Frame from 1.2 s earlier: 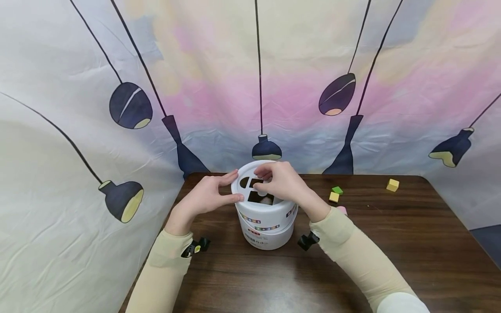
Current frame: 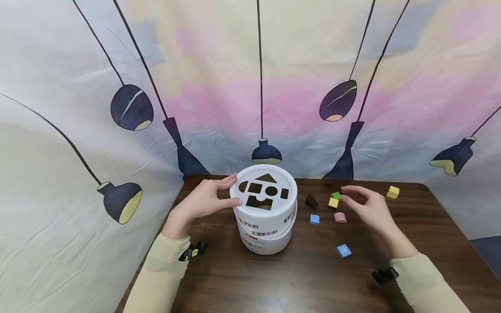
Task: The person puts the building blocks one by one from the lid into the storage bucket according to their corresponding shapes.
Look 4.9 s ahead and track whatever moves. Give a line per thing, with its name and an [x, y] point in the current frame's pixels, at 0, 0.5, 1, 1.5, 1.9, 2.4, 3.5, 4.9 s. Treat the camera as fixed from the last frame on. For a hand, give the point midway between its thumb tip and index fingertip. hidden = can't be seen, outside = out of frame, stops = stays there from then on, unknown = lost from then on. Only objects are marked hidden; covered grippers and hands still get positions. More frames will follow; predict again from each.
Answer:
yellow cube block: [393, 192] [393, 192] [392, 192] [393, 192] [393, 192] [392, 195] [391, 196] [342, 183]
right hand: [336, 194] [373, 201] [391, 193] [393, 191] [391, 191] [392, 193] [392, 197] [341, 182]

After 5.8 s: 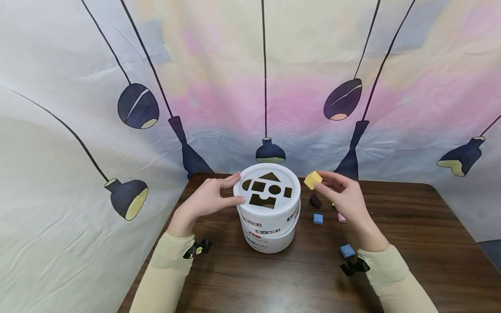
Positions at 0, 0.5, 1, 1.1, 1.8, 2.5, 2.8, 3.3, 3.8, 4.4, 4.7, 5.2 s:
yellow cube block: [313, 180] [291, 179] [272, 181] [268, 182] [261, 181] [259, 183] [258, 184] hidden hidden hidden hidden hidden
right hand: [311, 179] [287, 180] [267, 182] [263, 182] [255, 181] [252, 182] [252, 183] [256, 183] [282, 175] [323, 199] [332, 222] [338, 249]

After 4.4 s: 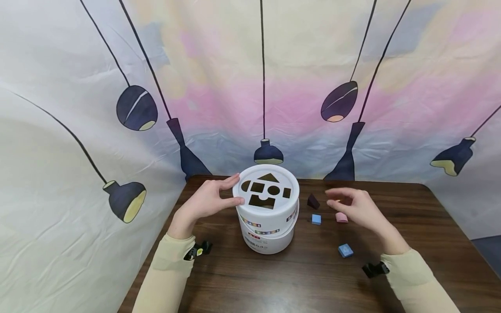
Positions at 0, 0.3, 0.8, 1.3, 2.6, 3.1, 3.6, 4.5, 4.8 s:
blue block with white marking: [345, 250] [345, 250] [345, 250] [346, 251] [347, 249] [347, 246] [338, 224] [295, 188] [290, 190]
right hand: [321, 199] [330, 222] [336, 249] [338, 254] [338, 253] [338, 250] [331, 226] [288, 189] [284, 189]

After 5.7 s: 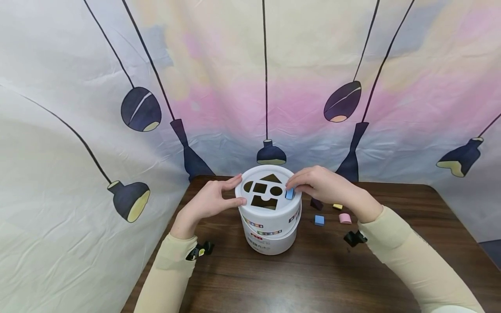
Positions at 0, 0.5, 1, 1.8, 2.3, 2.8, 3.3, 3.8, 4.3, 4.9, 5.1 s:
right hand: [285, 190] [284, 189] [285, 189] [287, 185] [320, 191] [338, 213] [338, 218] stops

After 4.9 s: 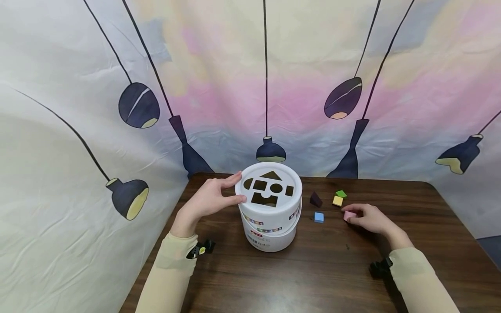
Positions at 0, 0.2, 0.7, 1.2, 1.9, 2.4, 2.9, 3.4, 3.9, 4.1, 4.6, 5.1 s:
pink half-round block: [349, 217] [349, 217] [348, 211] [322, 181] [267, 176] [250, 179] [248, 179] hidden hidden hidden hidden hidden
right hand: [339, 216] [340, 217] [341, 209] [317, 181] [261, 177] [243, 181] [241, 182] [243, 180] [262, 166] [281, 161] [316, 182] [313, 212]

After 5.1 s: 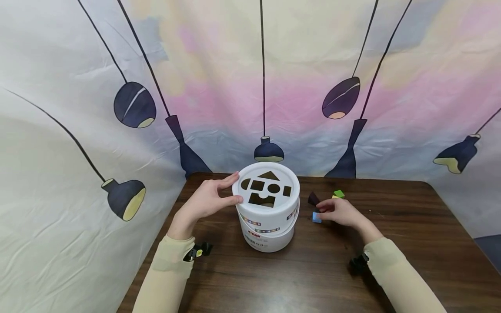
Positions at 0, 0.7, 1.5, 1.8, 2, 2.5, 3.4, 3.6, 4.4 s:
plain blue square block: [316, 217] [316, 217] [318, 217] [319, 217] [319, 217] [319, 217] [322, 217] [323, 215] [323, 197]
right hand: [311, 212] [310, 218] [311, 219] [311, 219] [311, 219] [312, 218] [316, 217] [318, 216] [318, 198]

